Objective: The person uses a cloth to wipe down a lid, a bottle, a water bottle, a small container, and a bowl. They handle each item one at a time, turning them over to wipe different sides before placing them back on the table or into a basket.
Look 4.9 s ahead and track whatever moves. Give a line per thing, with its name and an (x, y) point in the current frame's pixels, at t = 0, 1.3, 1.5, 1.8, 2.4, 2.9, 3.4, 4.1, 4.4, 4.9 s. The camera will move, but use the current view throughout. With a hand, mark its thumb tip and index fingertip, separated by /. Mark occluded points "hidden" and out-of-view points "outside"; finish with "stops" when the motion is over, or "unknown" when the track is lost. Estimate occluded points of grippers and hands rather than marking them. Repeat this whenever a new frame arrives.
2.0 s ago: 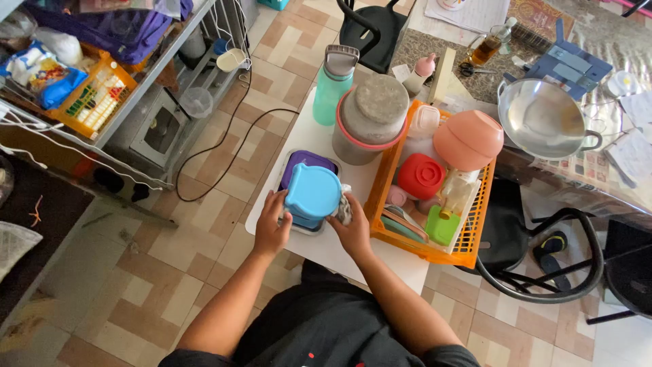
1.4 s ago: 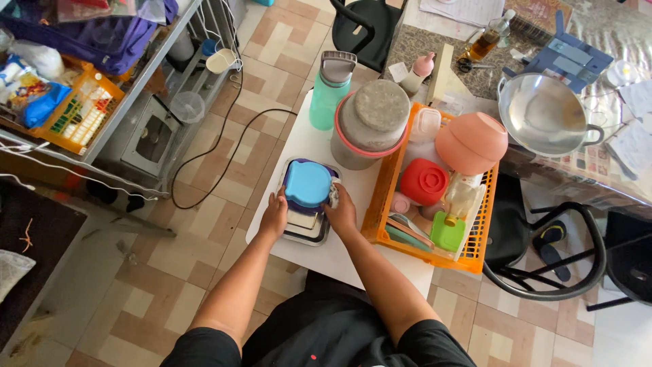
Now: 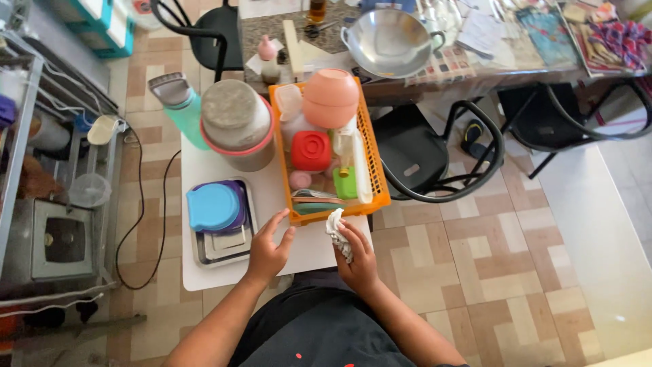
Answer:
white wiping cloth: (339, 233) (349, 216) (333, 225) (320, 237) (328, 189) (306, 221) (327, 186) (270, 232) (279, 215) (309, 173)
white rectangular lid: (362, 168) (354, 174) (332, 182) (311, 190) (309, 207) (268, 188) (316, 216) (314, 201) (319, 199) (290, 201)
left hand: (292, 230)/(286, 212) (333, 217)/(331, 207) (313, 227)/(314, 216) (303, 239)/(300, 216) (292, 242)/(296, 226) (268, 229)/(262, 209) (299, 250)/(302, 233) (285, 248)/(288, 230) (291, 243)/(287, 225) (274, 242)/(273, 224)
right hand: (335, 244)/(341, 227) (368, 229)/(362, 213) (354, 235)/(346, 220) (331, 240)/(312, 232) (338, 198)/(334, 182) (315, 232)/(311, 224) (341, 196)/(337, 173) (278, 251)/(263, 242) (289, 218)/(274, 209) (319, 188)/(315, 171)

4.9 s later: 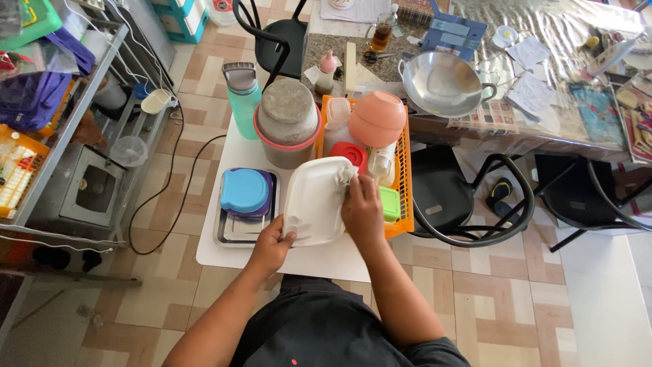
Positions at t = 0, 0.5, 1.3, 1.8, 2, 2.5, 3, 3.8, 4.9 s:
white wiping cloth: (346, 175) (298, 223) (328, 197) (346, 175) (332, 174) (326, 170) (344, 167) (298, 222) (348, 195)
white rectangular lid: (318, 201) (290, 171) (285, 179) (318, 204) (324, 205) (331, 206) (316, 193) (288, 163) (302, 180)
left hand: (296, 233)/(299, 217) (289, 214)/(282, 195) (284, 220)/(281, 201) (303, 240)/(306, 221) (305, 236)/(309, 216) (307, 236)/(312, 222) (297, 225)/(301, 208) (288, 209)/(278, 188) (287, 222)/(287, 200)
right hand: (352, 192)/(353, 175) (308, 229)/(308, 213) (333, 205)/(335, 192) (352, 184)/(350, 162) (340, 187)/(336, 168) (327, 179)/(323, 168) (351, 179)/(349, 166) (307, 231)/(296, 219) (343, 209)/(338, 200)

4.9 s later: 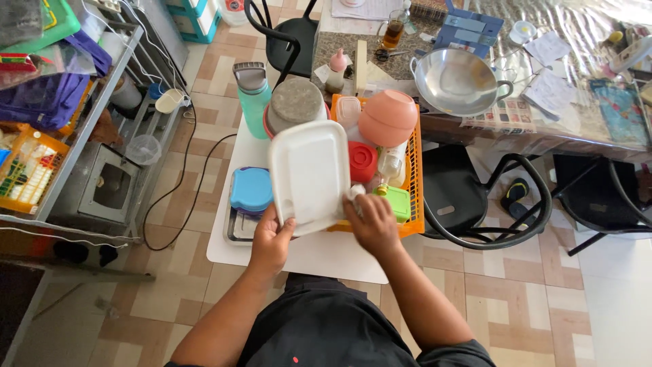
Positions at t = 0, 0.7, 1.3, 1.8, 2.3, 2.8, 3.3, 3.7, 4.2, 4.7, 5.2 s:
white wiping cloth: (356, 193) (304, 235) (349, 201) (361, 174) (293, 211) (336, 177) (350, 197) (422, 195) (402, 209) (348, 225) (358, 211)
white rectangular lid: (310, 177) (299, 171) (309, 183) (328, 198) (311, 178) (333, 195) (345, 193) (369, 214) (362, 219) (342, 229) (339, 237)
left hand: (294, 219)/(294, 197) (291, 216)/(289, 198) (291, 223)/(289, 197) (304, 232)/(307, 212) (298, 216)/(303, 205) (316, 233)/(319, 209) (317, 225)/(323, 206) (339, 225)/(348, 213) (349, 216)/(336, 190) (327, 212)/(354, 200) (320, 212)/(360, 209)
right hand: (351, 207)/(345, 197) (319, 236)/(307, 222) (343, 221)/(338, 212) (373, 177)/(364, 164) (314, 217)/(300, 205) (342, 182)/(342, 168) (357, 204)/(358, 194) (425, 195)/(421, 186) (404, 217)/(405, 212) (351, 234)/(356, 219) (364, 213)/(372, 190)

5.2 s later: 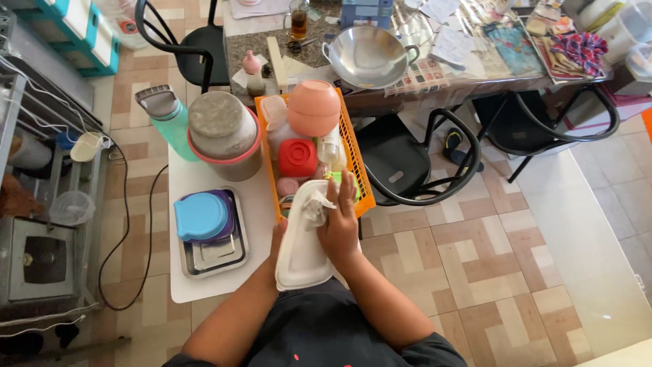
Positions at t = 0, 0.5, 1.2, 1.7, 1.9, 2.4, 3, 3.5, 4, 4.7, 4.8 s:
white wiping cloth: (316, 208) (282, 223) (307, 193) (312, 191) (311, 189) (302, 186) (304, 206) (280, 223) (292, 216) (271, 274) (271, 273)
white rectangular lid: (307, 238) (310, 239) (300, 248) (301, 246) (302, 246) (301, 246) (300, 242) (297, 235) (295, 237) (279, 219) (274, 217)
left hand: (280, 220)/(320, 204) (285, 224)/(304, 208) (289, 232)/(314, 218) (291, 228)/(317, 217) (293, 225)/(318, 215) (291, 223)/(319, 216) (288, 215)/(316, 215) (278, 209)/(309, 209) (274, 209)/(307, 211) (250, 201)/(289, 194) (242, 200)/(283, 190)
right hand: (323, 207)/(323, 183) (290, 236)/(280, 226) (306, 205)/(303, 196) (317, 206)/(300, 194) (316, 205)/(304, 195) (301, 208)/(298, 195) (296, 206)/(297, 195) (285, 230)/(281, 223) (290, 217)/(288, 210) (287, 285)/(273, 278) (291, 284)/(277, 278)

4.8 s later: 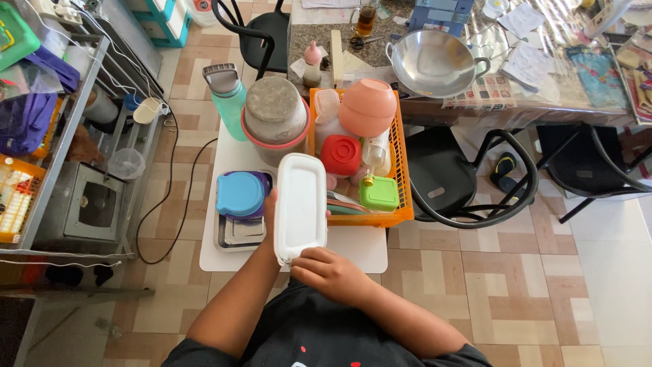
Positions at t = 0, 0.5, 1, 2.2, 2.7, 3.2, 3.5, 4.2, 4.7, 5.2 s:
white wiping cloth: (288, 264) (315, 249) (330, 219) (304, 193) (321, 226) (310, 227) (286, 235) (268, 233) (269, 225) (278, 224)
white rectangular lid: (301, 209) (288, 206) (290, 216) (305, 199) (288, 191) (265, 209) (244, 224) (241, 222) (240, 214) (241, 213)
left hand: (273, 187)/(314, 185) (249, 186)/(304, 174) (245, 197)/(295, 184) (289, 183)/(310, 176) (289, 185)/(271, 172) (234, 214)/(233, 205) (210, 233)/(210, 222) (219, 232)/(210, 221) (221, 232)/(211, 223) (258, 214)/(245, 193)
right hand: (306, 279)/(294, 270) (321, 264)/(313, 254) (326, 236)/(325, 231) (301, 195)/(299, 185) (304, 229)/(307, 214) (302, 229)/(301, 217) (280, 238)/(281, 230) (265, 235)/(268, 230) (266, 231)/(271, 219) (275, 225)/(276, 212)

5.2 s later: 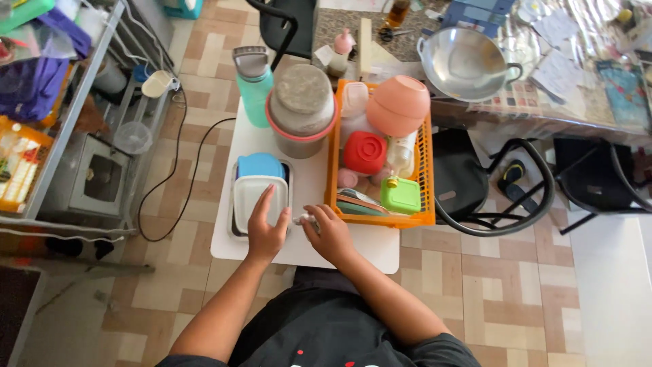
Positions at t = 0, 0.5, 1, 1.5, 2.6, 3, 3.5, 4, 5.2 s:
white wiping cloth: (307, 221) (374, 198) (409, 183) (394, 170) (437, 252) (457, 281) (463, 254) (424, 241) (344, 235)
glass bottle with yellow cap: (399, 155) (399, 155) (399, 155) (403, 151) (416, 183) (396, 195) (380, 216) (320, 202) (309, 182)
left hand: (287, 209)/(274, 187) (341, 211)/(337, 186) (354, 211)/(354, 192) (343, 215)/(341, 199) (346, 227)/(345, 213) (363, 232)/(355, 198) (353, 231)/(347, 194) (302, 216)/(339, 211) (292, 204)/(334, 208)
right hand: (303, 222)/(306, 209) (374, 202)/(382, 187) (407, 182)/(416, 172) (391, 168)/(417, 162) (426, 225)/(437, 204) (441, 259)/(439, 224) (481, 217)/(449, 207) (446, 209)/(421, 205) (327, 265)/(323, 250)

